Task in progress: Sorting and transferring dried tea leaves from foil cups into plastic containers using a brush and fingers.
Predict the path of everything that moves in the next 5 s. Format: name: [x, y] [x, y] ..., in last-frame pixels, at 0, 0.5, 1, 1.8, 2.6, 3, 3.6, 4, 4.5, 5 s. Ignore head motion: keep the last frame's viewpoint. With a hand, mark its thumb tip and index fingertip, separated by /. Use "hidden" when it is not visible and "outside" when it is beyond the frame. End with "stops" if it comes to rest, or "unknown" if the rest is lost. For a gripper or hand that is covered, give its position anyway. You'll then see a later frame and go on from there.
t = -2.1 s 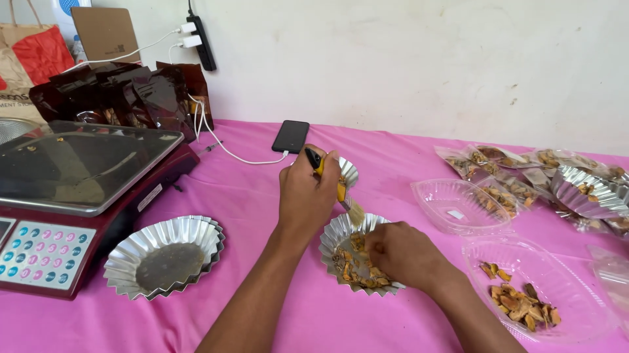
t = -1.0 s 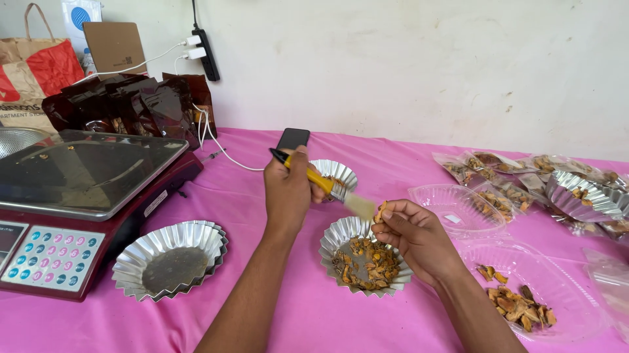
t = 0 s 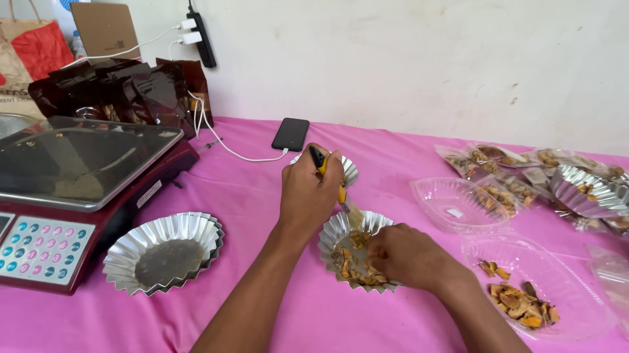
yellow-handled brush: [340, 192] [339, 190] [342, 201] [331, 194] [336, 199] [334, 192] [336, 187] [343, 191] [328, 188] [321, 179]
left hand: [335, 156]/[327, 176] [332, 154]/[326, 174] [341, 161]/[336, 178] [328, 157]/[327, 177] [333, 158]/[325, 179] [326, 155]/[324, 173] [329, 153]/[329, 169] [337, 155]/[333, 169] [317, 150]/[323, 172] [309, 141]/[307, 164]
right hand: [376, 259]/[387, 270] [384, 252]/[382, 260] [392, 233]/[382, 221] [391, 245]/[383, 235] [379, 269]/[383, 275] [384, 234]/[378, 233] [377, 236]/[373, 225] [385, 224]/[382, 215] [384, 226]/[376, 216] [547, 303]/[548, 275]

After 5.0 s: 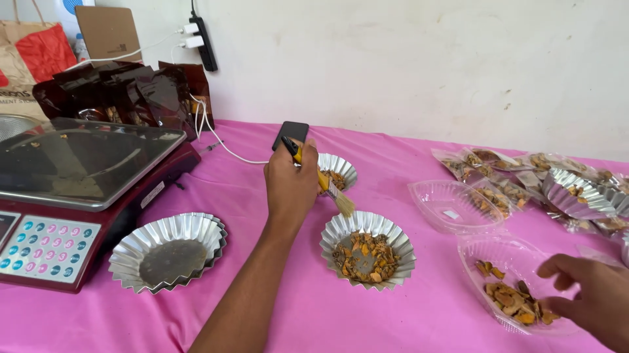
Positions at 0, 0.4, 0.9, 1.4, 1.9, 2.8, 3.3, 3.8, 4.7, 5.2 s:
yellow-handled brush: [321, 179] [330, 186] [332, 181] [335, 188] [335, 188] [337, 193] [334, 196] [334, 195] [335, 196] [343, 189]
left hand: [310, 142]/[307, 165] [322, 151]/[313, 174] [318, 148]/[323, 164] [322, 150]/[328, 168] [322, 152]/[328, 172] [330, 154]/[326, 176] [328, 157]/[326, 176] [327, 155]/[326, 173] [328, 155]/[327, 172] [336, 155]/[338, 173]
right hand: [539, 302]/[541, 275] [381, 274]/[384, 278] [376, 228]/[375, 221] [380, 217]/[378, 214] [382, 214]/[380, 213] [476, 275]/[475, 265] [368, 247]/[365, 250] [365, 247]/[365, 248] [367, 251]/[366, 253] [379, 230]/[371, 226]

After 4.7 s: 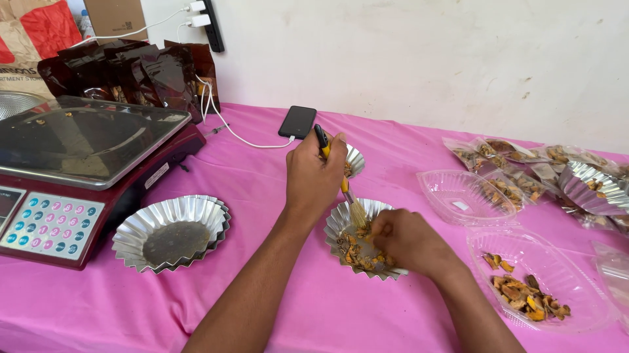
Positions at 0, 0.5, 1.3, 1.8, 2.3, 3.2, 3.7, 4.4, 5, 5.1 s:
yellow-handled brush: [343, 181] [352, 175] [339, 171] [342, 172] [343, 174] [348, 172] [344, 159] [351, 171] [345, 163] [343, 170]
dried orange-brown tea piece: hidden [386, 211] [407, 202] hidden hidden hidden hidden hidden hidden hidden
left hand: [337, 139]/[335, 157] [346, 139]/[347, 158] [330, 133]/[334, 151] [334, 134]/[328, 158] [332, 138]/[331, 155] [339, 136]/[341, 151] [325, 124]/[331, 144] [336, 136]/[343, 155] [336, 134]/[342, 148] [330, 144]/[335, 154]
right hand: [374, 239]/[372, 241] [386, 219]/[379, 214] [409, 208]/[405, 194] [396, 238]/[381, 232] [371, 222]/[366, 227] [388, 203]/[382, 198] [391, 195]/[388, 192] [493, 260]/[491, 244] [351, 262]/[352, 260] [348, 261]/[352, 262]

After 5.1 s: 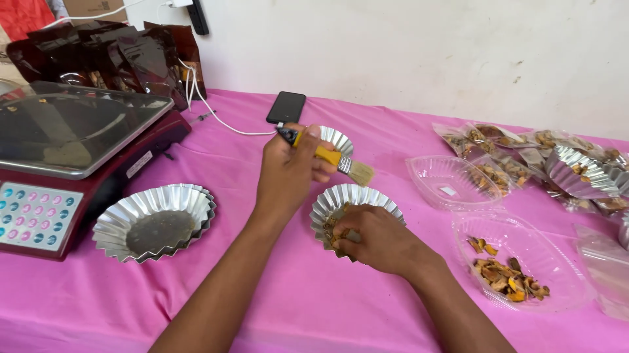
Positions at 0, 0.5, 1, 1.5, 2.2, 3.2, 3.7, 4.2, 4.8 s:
yellow-handled brush: [326, 155] [298, 179] [288, 174] [307, 171] [318, 150] [309, 148] [311, 149] [323, 163] [313, 151]
dried orange-brown tea piece: hidden hidden hidden [363, 198] [365, 181] [374, 175] [376, 171] [380, 170] [378, 177]
left hand: [312, 128]/[318, 138] [283, 154]/[291, 164] [263, 151]/[273, 159] [283, 149]/[292, 160] [293, 133]/[304, 141] [285, 132]/[293, 139] [286, 132]/[294, 140] [303, 140]/[307, 149] [288, 132]/[296, 139]
right hand: [333, 246]/[338, 248] [338, 240]/[334, 241] [353, 211]/[350, 211] [365, 193]/[363, 192] [372, 180]/[369, 176] [383, 175]/[379, 168] stops

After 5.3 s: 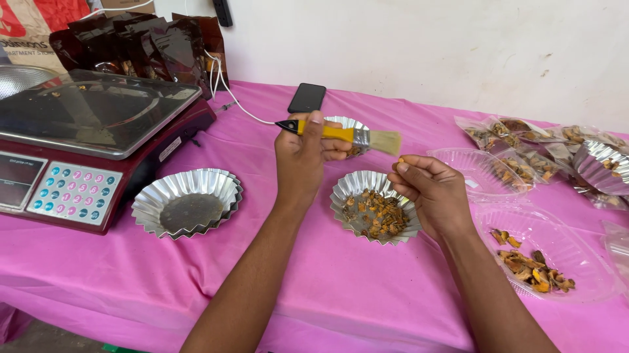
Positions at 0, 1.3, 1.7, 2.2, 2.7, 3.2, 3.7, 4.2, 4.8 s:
yellow-handled brush: [338, 134] [337, 149] [340, 152] [342, 153] [345, 156] [332, 147] [333, 149] [334, 150] [345, 161]
dried orange-brown tea piece: hidden hidden [392, 186] [400, 169] [435, 190] hidden hidden hidden hidden
left hand: [315, 114]/[327, 122] [321, 125]/[327, 134] [323, 127]/[335, 137] [323, 128]/[335, 143] [330, 125]/[340, 144] [314, 121]/[324, 131] [319, 125]/[327, 133] [318, 124]/[328, 134] [334, 135]/[342, 145]
right hand: [402, 168]/[403, 159] [381, 212]/[380, 214] [396, 182]/[389, 183] [405, 173]/[396, 174] [435, 190]/[443, 206] [414, 213]/[411, 215] [363, 209]/[364, 211] [365, 217]/[371, 218] [390, 171]/[389, 177]

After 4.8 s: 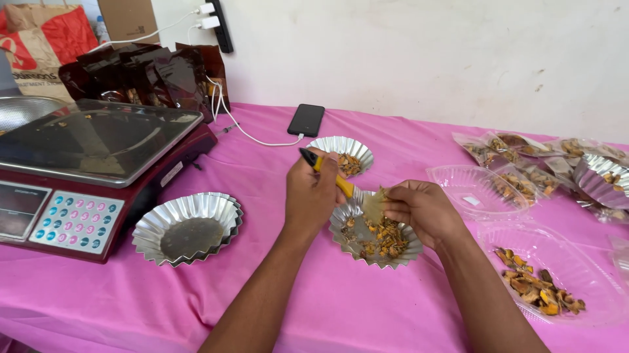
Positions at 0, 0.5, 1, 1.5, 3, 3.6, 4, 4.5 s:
yellow-handled brush: [342, 183] [341, 176] [327, 171] [332, 173] [340, 179] [339, 175] stops
dried orange-brown tea piece: [382, 193] [389, 179] hidden hidden hidden hidden hidden hidden
left hand: [330, 159]/[339, 168] [323, 151]/[335, 167] [305, 146]/[325, 163] [313, 146]/[327, 164] [324, 154]/[335, 170] [321, 147]/[332, 164] [317, 151]/[328, 167] [317, 149]/[327, 164]
right hand: [389, 190]/[387, 196] [387, 180]/[381, 184] [419, 197]/[416, 208] [433, 228]/[429, 234] [386, 191]/[374, 195] [524, 255]/[542, 269] [379, 248]/[385, 249] [371, 253]/[372, 251]

